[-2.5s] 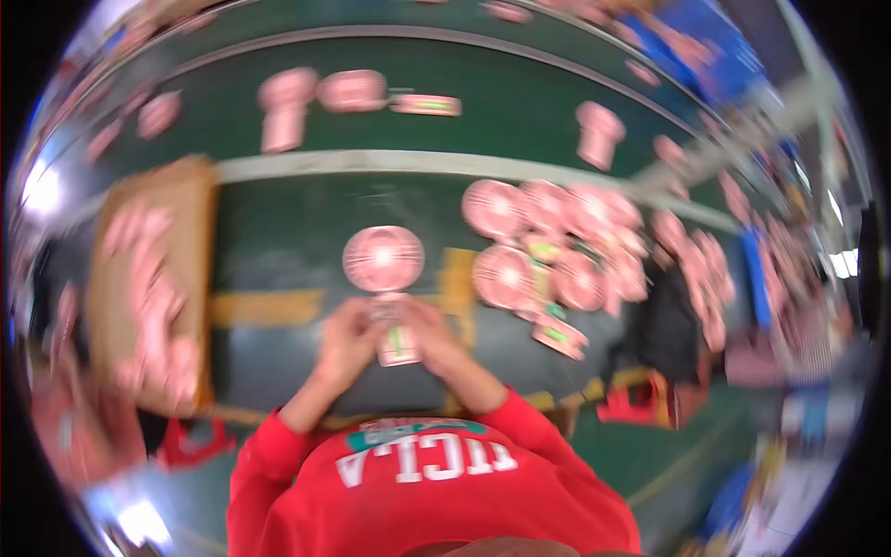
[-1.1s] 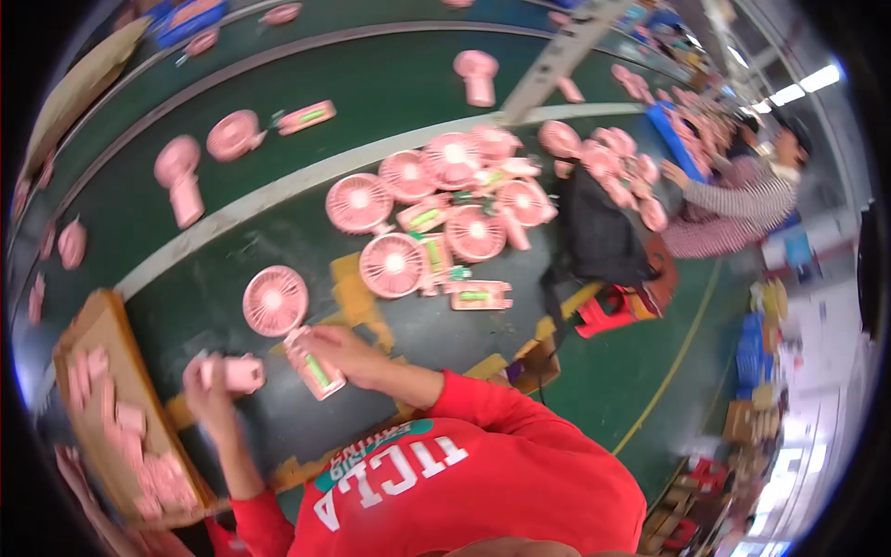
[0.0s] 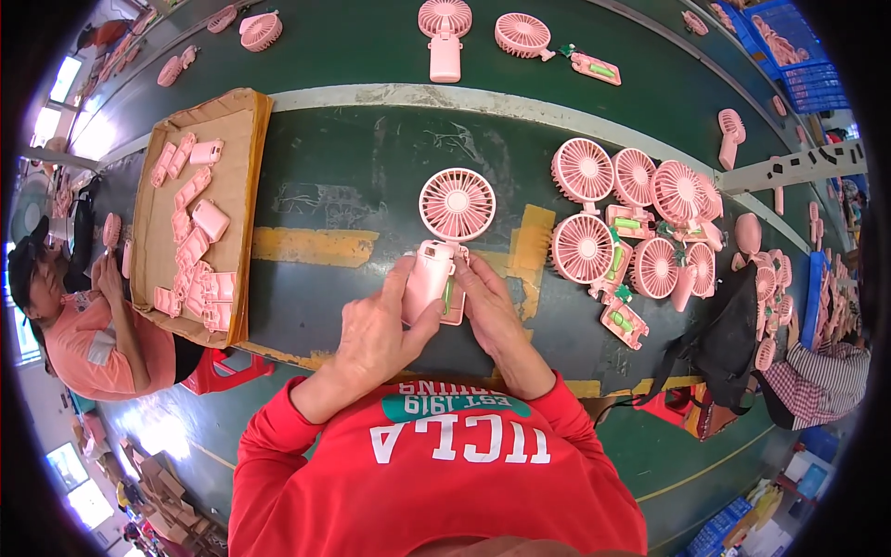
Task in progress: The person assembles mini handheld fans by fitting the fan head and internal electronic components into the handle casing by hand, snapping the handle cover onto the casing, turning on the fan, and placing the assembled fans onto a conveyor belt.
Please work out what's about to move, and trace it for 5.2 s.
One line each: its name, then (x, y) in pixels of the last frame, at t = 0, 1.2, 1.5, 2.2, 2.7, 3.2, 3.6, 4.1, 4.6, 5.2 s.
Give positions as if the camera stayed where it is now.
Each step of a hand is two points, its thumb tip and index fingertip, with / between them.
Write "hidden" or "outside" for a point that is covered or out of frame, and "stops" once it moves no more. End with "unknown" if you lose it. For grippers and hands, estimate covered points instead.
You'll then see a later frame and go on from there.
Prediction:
pink handheld fan: (451, 237) (458, 235) (454, 235) (450, 238) (467, 247) (469, 245) (460, 142) (461, 7) stops
pink handle cover: (427, 281) (448, 280) (445, 281) (441, 281) (442, 294) (444, 291) (425, 172) (446, 27) stops
round pink fan head: (262, 31) (262, 31) (262, 31) (262, 31) (262, 31) (262, 31) (262, 31) (262, 31) outside (329, 244)
pink handle casing with battery: (249, 24) (249, 24) (249, 24) (249, 24) (249, 24) (249, 24) (249, 24) (249, 24) outside (384, 185)
left hand: (429, 306)/(407, 260) (448, 310)/(423, 265) (448, 311)/(421, 265) (447, 317)/(425, 267) (462, 312)/(451, 303) (463, 309)/(463, 311) (428, 200)/(434, 194) (435, 21)/outside (425, 25)/(387, 6) (356, 271)/(352, 190)
right hand: (463, 258)/(446, 249) (457, 273)/(442, 251) (456, 281)/(440, 251) (446, 274)/(437, 254) (467, 284)/(456, 255) (461, 277)/(456, 253) (452, 248)/(448, 221) (432, 261)/(418, 257) (434, 264)/(420, 257) (471, 214)/(458, 178)

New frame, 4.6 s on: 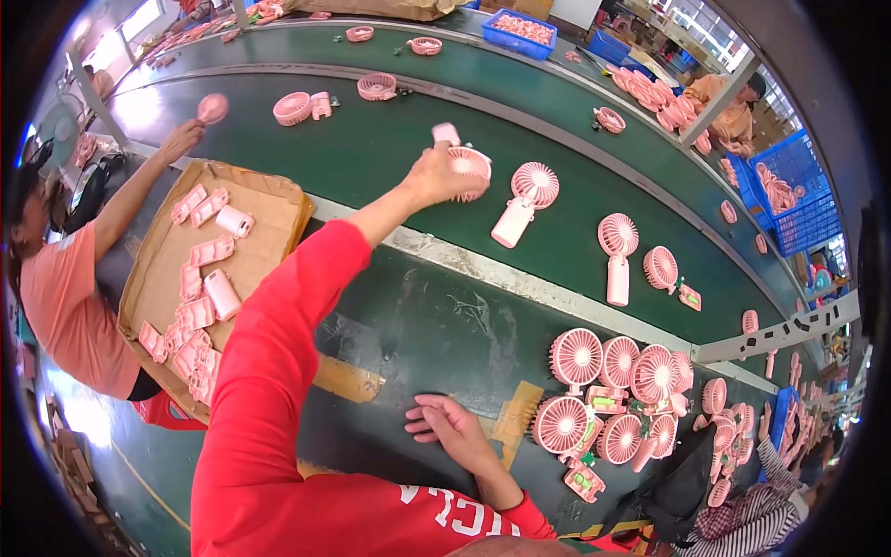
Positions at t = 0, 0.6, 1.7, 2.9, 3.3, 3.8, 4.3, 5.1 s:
round pink fan head: (466, 174) (357, 391) (319, 446) (407, 414) (427, 386) (434, 384) stops
pink handle casing with battery: (445, 135) (448, 388) (416, 468) (426, 465) (431, 459) (434, 456) stops
left hand: (478, 184)/(449, 147) (358, 400)/(373, 326) (372, 379)/(375, 328) (409, 395)/(398, 351) (420, 433)/(426, 418) (406, 422)/(407, 417) (409, 421)/(407, 418) (410, 443)/(431, 424)
right hand: (429, 411)/(416, 400) (476, 382)/(475, 351) (433, 415)/(411, 430) (417, 444)/(410, 429) (430, 420)/(419, 418) (453, 411)/(422, 412) (448, 416)/(424, 412) (429, 437)/(421, 414)

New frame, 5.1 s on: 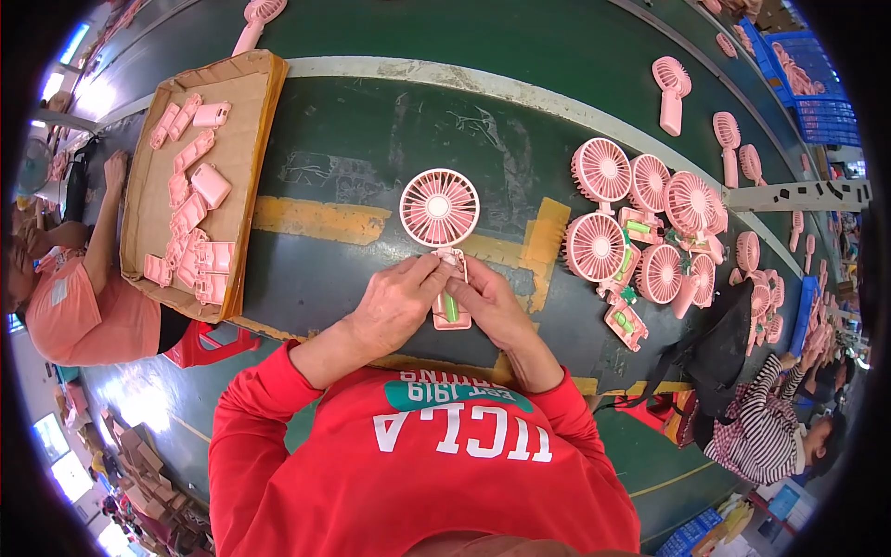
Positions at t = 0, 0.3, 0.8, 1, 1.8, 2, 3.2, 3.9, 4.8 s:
round pink fan head: (440, 207) (437, 207) (441, 206) (442, 204) (452, 202) (449, 198) (455, 197) (445, 200) (450, 203)
pink handle cover: (210, 185) (210, 185) (210, 185) (210, 185) (219, 182) (222, 181) (389, 265) (432, 281) (437, 282)
left hand: (429, 292)/(448, 263) (429, 297)/(450, 269) (416, 285)/(433, 263) (426, 289)/(438, 276) (230, 179)/(231, 167) (232, 175)/(229, 166) (395, 298)/(371, 261) (439, 311)/(410, 259) (441, 316)/(417, 265)
right hand: (449, 281)/(438, 257) (445, 283)/(438, 255) (458, 256)/(439, 257) (462, 253)/(443, 252) (469, 249)/(450, 247) (466, 246)/(449, 245) (464, 251)/(441, 245) (449, 287)/(434, 244) (447, 270)/(438, 248)

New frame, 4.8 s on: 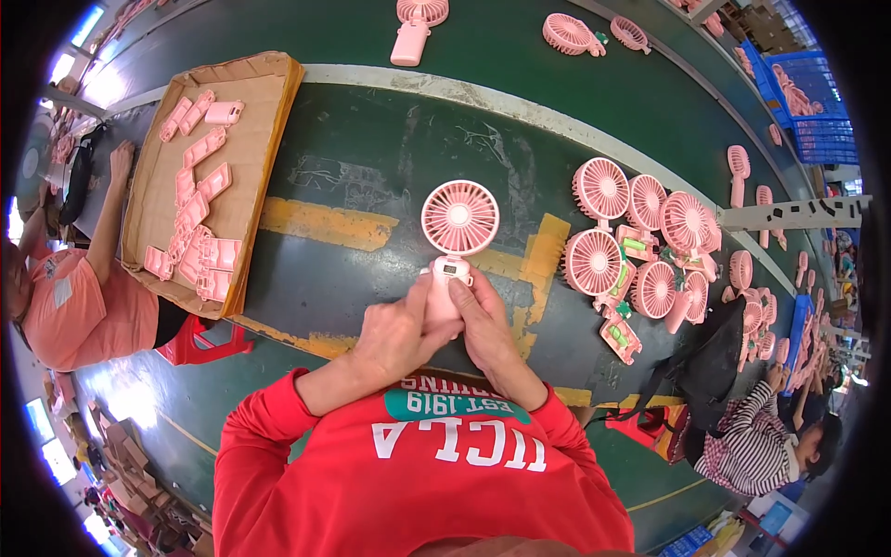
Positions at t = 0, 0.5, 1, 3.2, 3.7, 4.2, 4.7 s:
round pink fan head: (461, 217) (505, 232) (526, 160) (593, 46) stops
pink handle casing with battery: (445, 297) (457, 308) (452, 207) (575, 77) stops
pink handle cover: (445, 292) (457, 304) (453, 203) (575, 77) stops
pink fan head with wired casing: (593, 262) (593, 262) (593, 262) (563, 248) (461, 213) (225, 76) (124, 117)
pink handle casing with battery: (621, 338) (621, 338) (621, 338) (621, 338) (556, 266) (505, 232) (495, 223)
left hand: (446, 326)/(426, 275) (458, 321)/(450, 310) (451, 218)/(450, 206) (103, 167)/(111, 153) (420, 204)/(422, 175) (196, 87)/(227, 65) (109, 114)/(118, 105)
right hand: (454, 281)/(446, 260) (473, 291)/(465, 263) (506, 250)/(510, 220) (528, 271)/(582, 227) (429, 247)/(483, 189) (534, 224)/(540, 211) (369, 352)/(359, 352)

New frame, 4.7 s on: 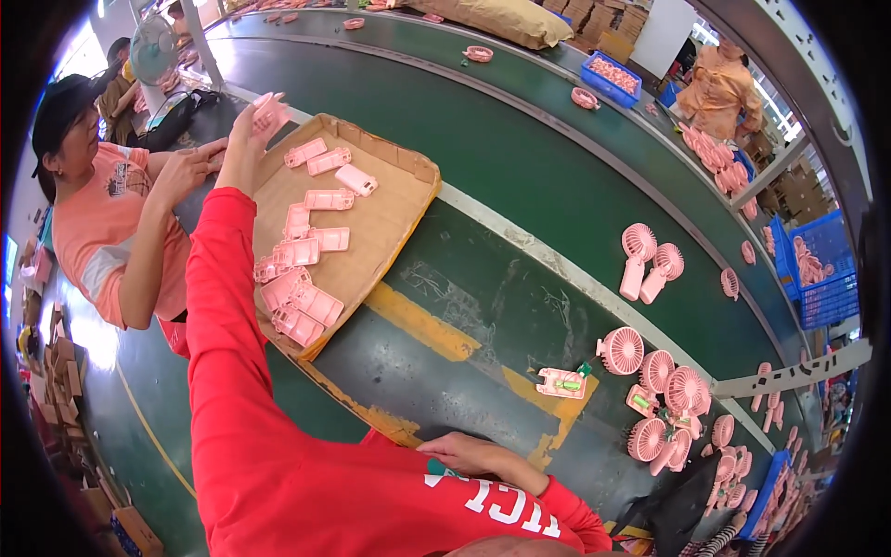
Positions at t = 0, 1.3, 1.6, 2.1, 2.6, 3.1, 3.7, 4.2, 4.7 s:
round pink fan head: (622, 350) (622, 350) (622, 350) (622, 350) (597, 359) (570, 373) (528, 331) (544, 392) (538, 367)
pink handle casing with battery: (562, 383) (562, 383) (562, 383) (562, 383) (541, 414) (519, 418) (536, 419) (533, 442) (532, 432)
left hand: (258, 98)/(268, 96) (532, 340)/(532, 342) (525, 354)/(526, 352) (536, 371)/(537, 350) (527, 408)/(519, 405) (567, 388)/(570, 356) (538, 336)/(539, 333) (551, 389)/(552, 366) (549, 380)/(537, 360)
right hand: (428, 456)/(414, 452) (427, 465)/(410, 451) (429, 473)/(411, 458) (417, 464)/(407, 458) (560, 411)/(574, 399) (517, 427)/(560, 402) (537, 412)/(524, 400) (541, 404)/(519, 408) (524, 421)/(517, 408)

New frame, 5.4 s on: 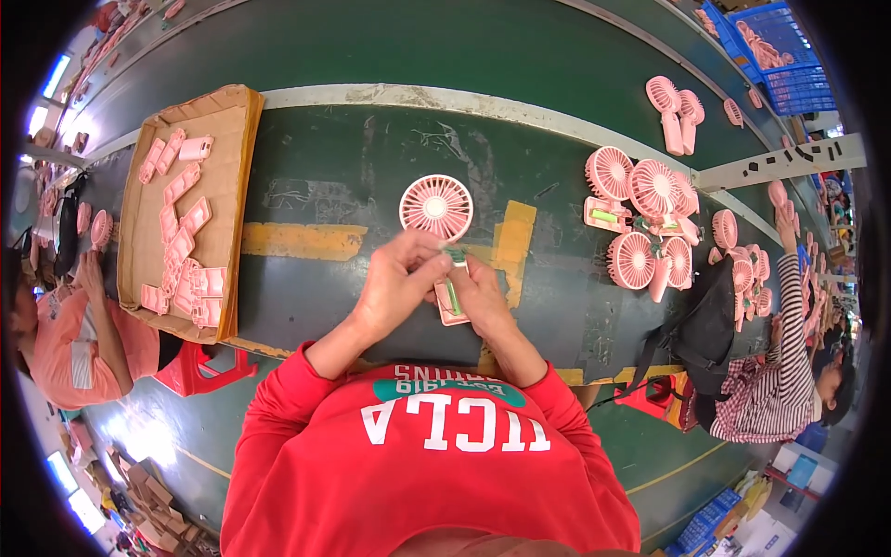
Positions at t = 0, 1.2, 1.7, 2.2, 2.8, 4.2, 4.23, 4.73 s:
round pink fan head: (436, 209) (439, 207) (436, 210) (436, 209) (433, 210) (466, 206) (466, 206) (454, 201)
left hand: (445, 267)/(443, 253) (426, 266)/(425, 266) (428, 271)/(439, 257) (431, 284)/(447, 263) (438, 275)/(445, 251) (303, 232)/(307, 224) (270, 218)/(275, 209) (195, 175)/(188, 152)
right hand: (450, 255)/(435, 263) (464, 251)/(438, 257) (459, 260)/(438, 260) (446, 278)/(435, 259) (452, 258)/(438, 259) (471, 250)/(457, 248) (471, 250)/(458, 248) (460, 246)/(442, 245)

